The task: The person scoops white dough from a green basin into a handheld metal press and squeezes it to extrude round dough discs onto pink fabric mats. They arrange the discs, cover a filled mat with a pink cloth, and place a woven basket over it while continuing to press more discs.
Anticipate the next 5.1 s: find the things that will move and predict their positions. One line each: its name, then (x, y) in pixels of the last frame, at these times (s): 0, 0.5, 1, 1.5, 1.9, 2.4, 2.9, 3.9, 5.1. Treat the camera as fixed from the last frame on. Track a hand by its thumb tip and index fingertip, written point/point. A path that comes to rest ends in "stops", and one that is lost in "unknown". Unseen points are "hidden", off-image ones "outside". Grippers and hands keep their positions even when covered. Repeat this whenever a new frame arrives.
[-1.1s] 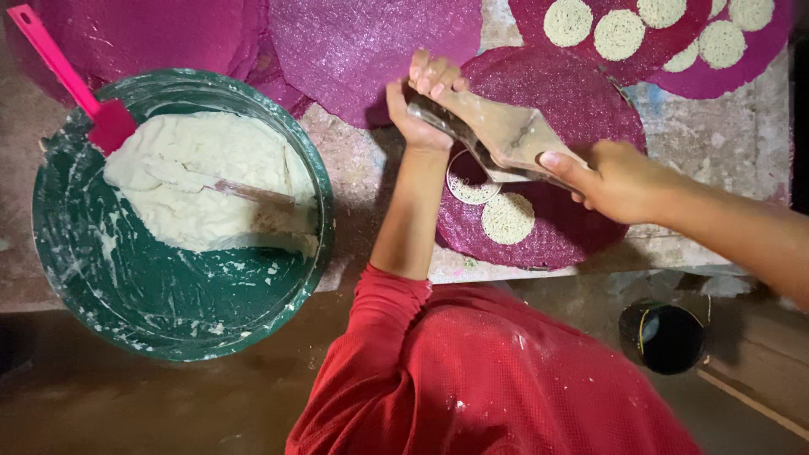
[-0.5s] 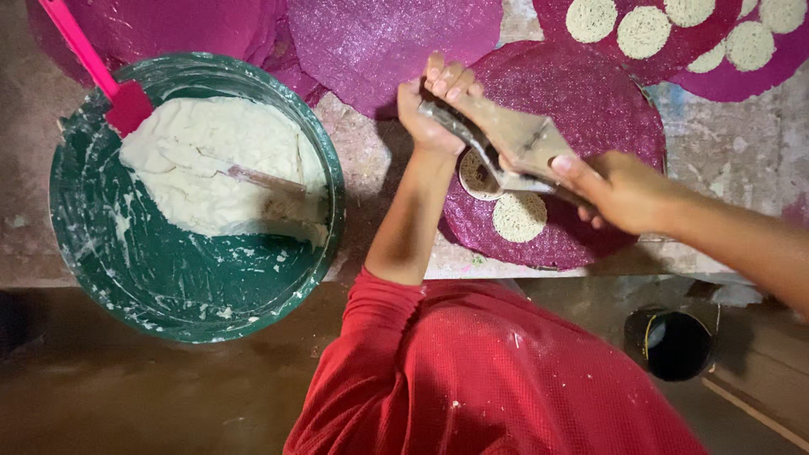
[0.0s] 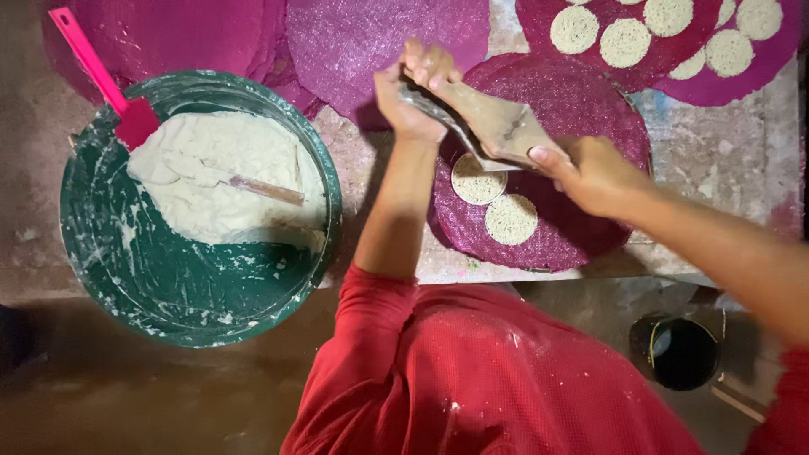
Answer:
handheld dough press with brass nozzle: (496, 130) (600, 129) (681, 152) (689, 151) (548, 133) (493, 103) (500, 84) (411, 304) (186, 204)
white plastic ring mold: (479, 179) (480, 176) (509, 132) (495, 124) (491, 123) (485, 120) stops
wooden-handled dough knife: (259, 188) (259, 188) (259, 188) (259, 188) (259, 188) (259, 188) (259, 188) (259, 188) (274, 128)
left hand: (401, 57)/(414, 67) (470, 209)/(470, 133) (502, 160)/(513, 80) (475, 114)/(472, 106) (436, 28)/(501, 21) (363, 36)/(401, 56) (377, 13)/(416, 36) (408, 313)/(411, 280) (220, 222)/(211, 210)
right hand: (536, 148)/(554, 172) (662, 202)/(597, 187) (728, 219)/(651, 172) (731, 214)/(669, 163) (597, 150)/(573, 195) (531, 99)/(555, 152) (543, 79)/(574, 123) (471, 269)/(434, 199) (270, 148)/(272, 126)

